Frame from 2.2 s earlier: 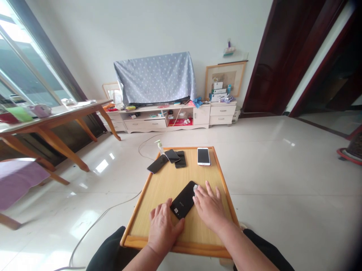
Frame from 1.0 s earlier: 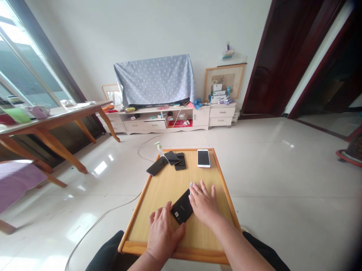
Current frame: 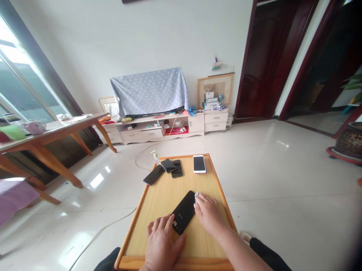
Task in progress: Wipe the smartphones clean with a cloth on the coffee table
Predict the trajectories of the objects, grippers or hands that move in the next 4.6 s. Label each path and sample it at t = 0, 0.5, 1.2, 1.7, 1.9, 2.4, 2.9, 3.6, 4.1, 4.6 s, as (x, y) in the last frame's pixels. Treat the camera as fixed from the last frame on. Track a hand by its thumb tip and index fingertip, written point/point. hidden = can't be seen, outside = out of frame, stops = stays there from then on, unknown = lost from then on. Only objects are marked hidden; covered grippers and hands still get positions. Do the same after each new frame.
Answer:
light gray cleaning cloth: (197, 196) (196, 199) (188, 201) (185, 210) (185, 207) (190, 198) (185, 216) (201, 215) (201, 219) (182, 219)
left hand: (179, 233)/(175, 217) (177, 227)/(179, 222) (176, 211)/(179, 217) (177, 216)/(178, 216) (184, 231)/(177, 211) (181, 232)/(174, 211) (181, 232)/(176, 214) (171, 222)/(175, 212) (189, 225)/(179, 207) (178, 235)/(171, 217)
right hand: (197, 204)/(195, 198) (199, 201)/(193, 201) (193, 202)/(187, 204) (188, 209)/(185, 213) (186, 213)/(182, 213) (187, 211)/(185, 200) (186, 229)/(183, 214) (207, 213)/(201, 212) (205, 214)/(201, 214) (184, 232)/(179, 221)

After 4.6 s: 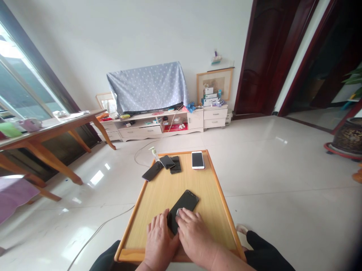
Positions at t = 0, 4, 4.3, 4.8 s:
black smartphone with small sticker: (182, 210) (168, 218) stops
light gray cleaning cloth: (179, 212) (181, 199) (170, 219) (180, 200)
left hand: (175, 228)/(168, 210) (161, 240)/(156, 216) (161, 236)/(157, 217) (164, 236)/(159, 217)
right hand: (181, 225)/(176, 215) (177, 212)/(176, 201) (171, 233)/(166, 220) (177, 208)/(176, 201)

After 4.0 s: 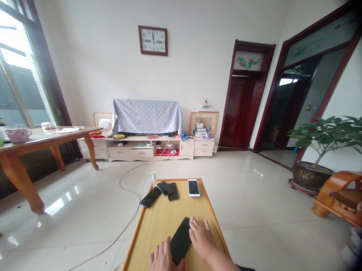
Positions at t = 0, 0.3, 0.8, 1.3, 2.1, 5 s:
black smartphone with small sticker: (181, 240) (183, 238) (182, 240) (183, 239) (185, 236) (194, 187)
light gray cleaning cloth: (192, 221) (185, 239) (190, 223) (189, 234) (194, 242) (210, 220)
left hand: (176, 262)/(169, 239) (177, 258)/(171, 239) (180, 257)/(173, 239) (180, 254)/(174, 241) (185, 237)/(181, 239) unknown
right hand: (190, 233)/(187, 224) (188, 251)/(180, 241) (189, 230)/(186, 224) (188, 248)/(184, 237) (194, 262)/(190, 243) (211, 214)/(208, 218)

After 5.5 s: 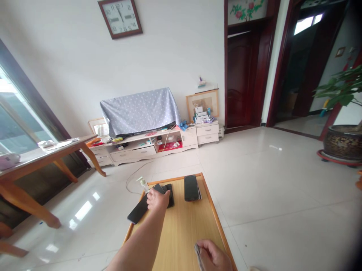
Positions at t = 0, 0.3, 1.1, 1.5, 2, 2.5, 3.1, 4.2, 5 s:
black smartphone with large white label: (158, 191) (159, 191) (160, 219) (170, 261) outside outside outside outside outside
light gray cleaning cloth: (199, 256) (198, 260) (195, 270) outside outside outside (164, 261) outside outside
left hand: (167, 189)/(153, 189) (166, 193)/(154, 189) (160, 235)/(148, 218) outside/(151, 263) outside outside outside outside outside

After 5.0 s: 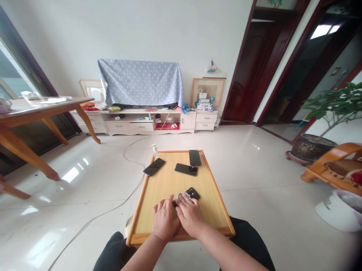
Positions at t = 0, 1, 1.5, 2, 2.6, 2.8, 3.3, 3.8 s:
light gray cleaning cloth: (182, 196) (179, 199) (189, 191) (187, 194) (188, 191) (184, 200) (183, 198) (187, 199)
left hand: (176, 211)/(175, 198) (176, 212)/(175, 199) (178, 212)/(175, 200) (176, 211)/(175, 201) (174, 212)/(172, 204) (172, 209)/(171, 203) (177, 203)/(177, 195) unknown
right hand: (178, 208)/(174, 201) (180, 207)/(176, 197) (185, 204)/(182, 195) (188, 200)/(190, 203) (186, 192)/(189, 194) (190, 192)/(190, 195) (191, 198)/(191, 199) (188, 191)/(189, 191)

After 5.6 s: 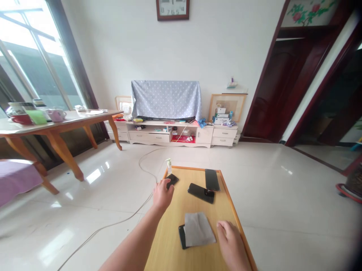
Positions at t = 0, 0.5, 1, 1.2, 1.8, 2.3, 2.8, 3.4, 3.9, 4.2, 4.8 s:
small clear spray bottle: (169, 167) (172, 165) (182, 166) (192, 190) outside outside (216, 268) (218, 267) (223, 261) (217, 262) (219, 259)
left hand: (171, 186)/(170, 182) (173, 158)/(173, 158) (179, 159)/(180, 159) (190, 178)/(190, 179) (191, 256)/(190, 247) (183, 265)/(182, 262) (177, 260)/(177, 261) stops

